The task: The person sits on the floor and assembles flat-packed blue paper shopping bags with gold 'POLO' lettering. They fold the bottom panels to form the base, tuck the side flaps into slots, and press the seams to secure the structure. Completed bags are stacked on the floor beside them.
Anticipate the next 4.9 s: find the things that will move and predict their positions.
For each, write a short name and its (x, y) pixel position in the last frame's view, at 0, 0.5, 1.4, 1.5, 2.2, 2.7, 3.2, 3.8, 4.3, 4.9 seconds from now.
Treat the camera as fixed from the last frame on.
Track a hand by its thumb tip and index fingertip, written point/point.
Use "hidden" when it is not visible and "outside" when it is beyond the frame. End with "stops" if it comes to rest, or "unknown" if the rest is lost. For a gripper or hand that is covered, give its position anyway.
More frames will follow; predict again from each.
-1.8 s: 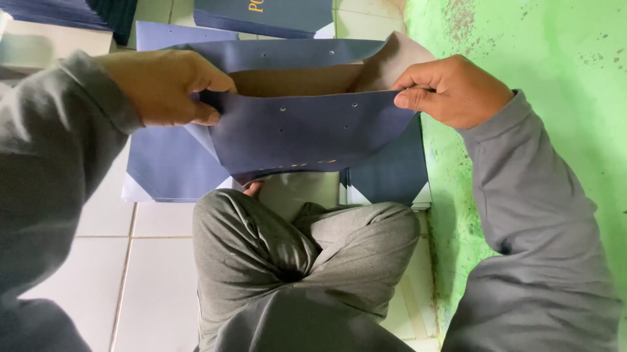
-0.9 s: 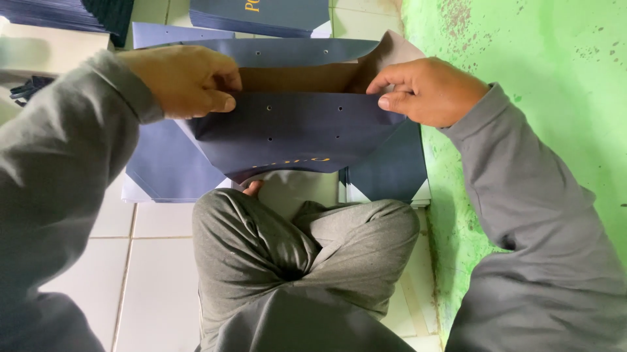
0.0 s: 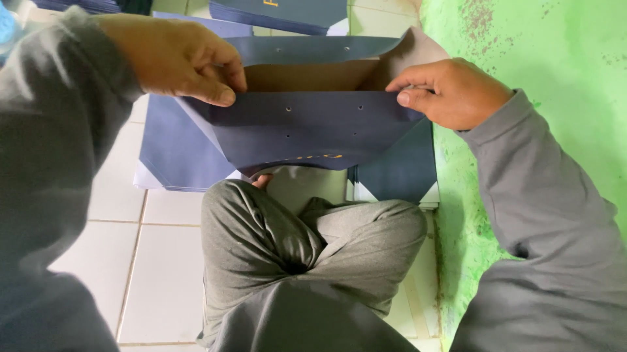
blue POLO paper bag: (307, 103) (310, 99) (308, 94) (304, 91) (318, 80) (330, 87) (325, 92) (332, 87) (330, 91) (336, 99)
left hand: (220, 104)/(236, 94) (300, 143)/(295, 71) (300, 131)/(283, 138) (295, 132)/(282, 144) (285, 29)/(275, 29) (252, 55)/(272, 35) (243, 77)/(257, 70) (273, 127)/(292, 64) (285, 126)/(301, 87) (296, 141)/(278, 135)
right hand: (407, 100)/(395, 91) (404, 103)/(388, 97) (351, 136)/(356, 118) (342, 135)/(345, 127) (351, 105)/(344, 114) (391, 89)/(386, 91) (327, 184)/(351, 116) (374, 112)/(364, 90) (353, 136)/(372, 112) (369, 138)/(376, 135)

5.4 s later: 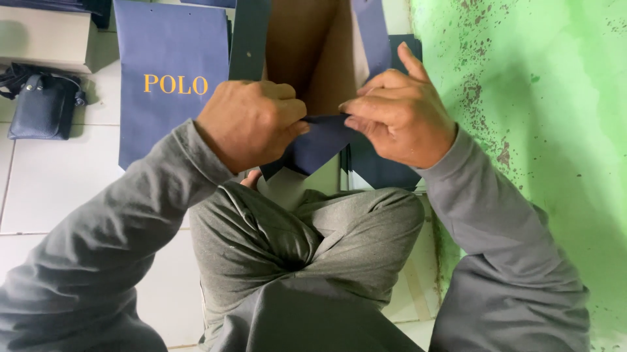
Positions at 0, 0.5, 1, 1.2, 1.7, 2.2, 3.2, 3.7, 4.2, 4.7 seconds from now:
blue POLO paper bag: (309, 86) (313, 79) (312, 77) (315, 78) (309, 73) (322, 76) (294, 83) (292, 73) (304, 59) (314, 77)
left hand: (298, 125)/(287, 119) (307, 122)/(292, 126) (284, 120)/(274, 113) (278, 129)/(261, 114) (313, 113)/(293, 120) (276, 131)/(276, 118) (275, 75)/(265, 63) (285, 60)/(276, 72) (224, 27)/(270, 7) (257, 84)/(270, 41)
right hand: (349, 119)/(346, 113) (338, 105)/(338, 108) (362, 103)/(363, 107) (366, 102)/(369, 106) (323, 111)/(333, 116) (380, 96)/(378, 96) (351, 89)/(358, 93) (328, 72)/(310, 73) (351, 49)/(341, 63) (379, 105)/(336, 68)

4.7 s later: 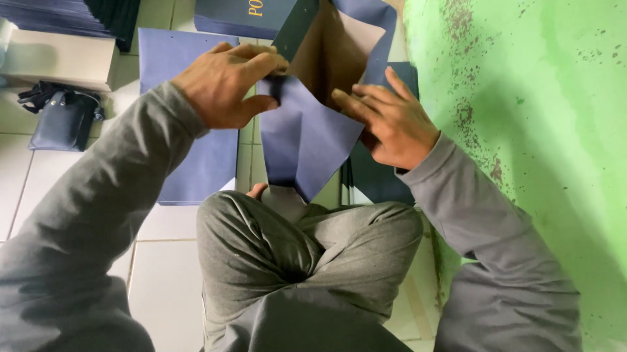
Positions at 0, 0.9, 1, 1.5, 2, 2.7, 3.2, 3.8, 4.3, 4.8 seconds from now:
blue POLO paper bag: (318, 100) (326, 113) (325, 112) (320, 113) (319, 115) (308, 116) (312, 118) (322, 120) (322, 123) (317, 122)
left hand: (266, 106)/(279, 68) (290, 148)/(295, 135) (292, 151)/(301, 140) (293, 131)/(286, 112) (291, 164)/(286, 117) (260, 153)/(252, 117) (296, 161)/(296, 137) (301, 182)/(297, 171) (317, 190)/(310, 179) (325, 181)/(320, 180)
right hand: (379, 126)/(338, 92) (336, 147)/(335, 145) (334, 146)/(332, 145) (337, 137)/(327, 115) (331, 177)/(341, 110) (326, 168)/(329, 130) (337, 180)/(334, 129) (342, 191)/(351, 185) (344, 184)/(346, 180) (345, 180)/(352, 172)

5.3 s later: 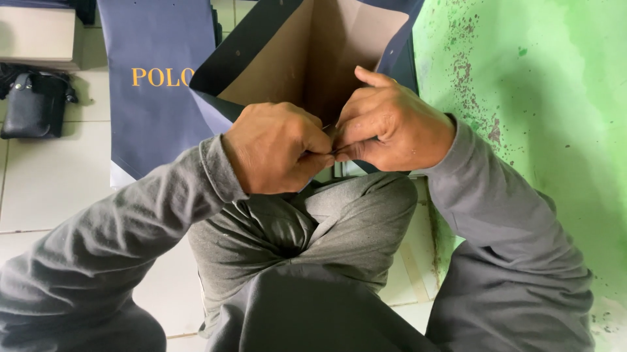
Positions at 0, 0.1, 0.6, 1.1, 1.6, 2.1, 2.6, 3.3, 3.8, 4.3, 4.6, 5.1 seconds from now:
blue POLO paper bag: (304, 86) (303, 86) (311, 84) (324, 87) (323, 86) (331, 85) (344, 86) (298, 83) (308, 84) (314, 77) (334, 92) (335, 78)
left hand: (317, 162)/(294, 164) (317, 160)/(313, 161) (311, 157)/(308, 154) (291, 142)/(280, 120) (303, 137)/(277, 132) (292, 144)/(290, 123) (323, 156)/(299, 129) (316, 125)/(319, 114) (306, 130)/(310, 119) (318, 125)/(293, 73) (293, 115)/(294, 83) (319, 131)/(298, 82)
right hand: (343, 158)/(343, 156) (347, 162)/(344, 157) (353, 149)/(352, 146) (343, 146)/(334, 137) (353, 116)/(348, 121) (360, 107)/(353, 99) (339, 134)/(338, 126) (341, 125)/(354, 137) (365, 135)/(363, 130) (318, 113)/(306, 103) (357, 96)/(353, 87) (320, 116)/(300, 40)

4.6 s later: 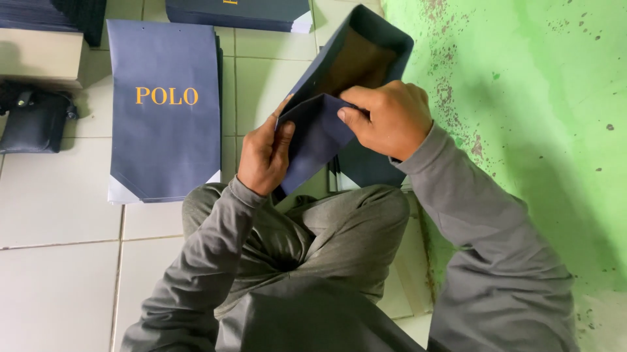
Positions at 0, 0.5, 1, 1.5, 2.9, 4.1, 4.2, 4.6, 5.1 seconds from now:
blue POLO paper bag: (328, 106) (329, 92) (322, 114) (317, 121) (300, 134) (296, 137) (297, 136) (292, 136) (292, 135)
left hand: (290, 127)/(290, 97) (314, 142)/(294, 96) (280, 124)/(280, 117) (272, 115)/(261, 114) (259, 94)/(243, 100) (305, 100)/(291, 110) (306, 97)/(290, 105) (292, 98)/(266, 101) (281, 98)/(240, 95)
right hand: (350, 109)/(346, 101) (314, 128)/(296, 59) (299, 112)/(306, 101) (276, 109)/(293, 112) (411, 45)/(407, 50) (310, 111)/(327, 106) (315, 101)/(333, 101) (357, 100)/(379, 102) (365, 102)/(371, 93)

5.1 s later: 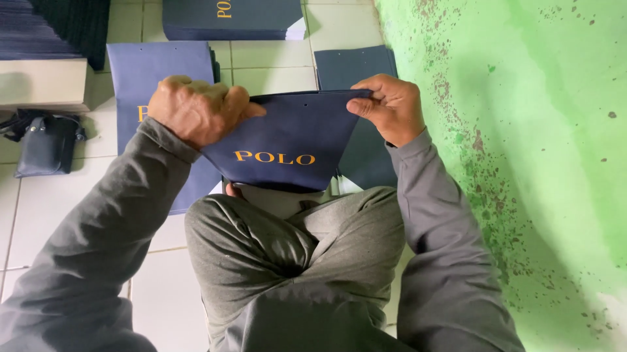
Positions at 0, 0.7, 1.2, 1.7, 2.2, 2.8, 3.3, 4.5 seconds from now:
blue POLO paper bag: (277, 141) (265, 135) (281, 144) (280, 146) (295, 120) (291, 110) (239, 193) (136, 119)
left hand: (263, 106)/(224, 106) (313, 101)/(293, 103) (267, 93)/(226, 102) (220, 91)/(187, 107) (254, 180)/(236, 176) (248, 150)/(225, 125) (219, 246)/(200, 223) (109, 182)/(101, 174)
right hand: (348, 103)/(354, 94) (343, 100)/(329, 109) (368, 90)/(358, 107) (335, 140)/(335, 133) (332, 170)/(335, 166) (350, 151)/(353, 143) (304, 197)/(308, 184) (195, 160)/(208, 140)

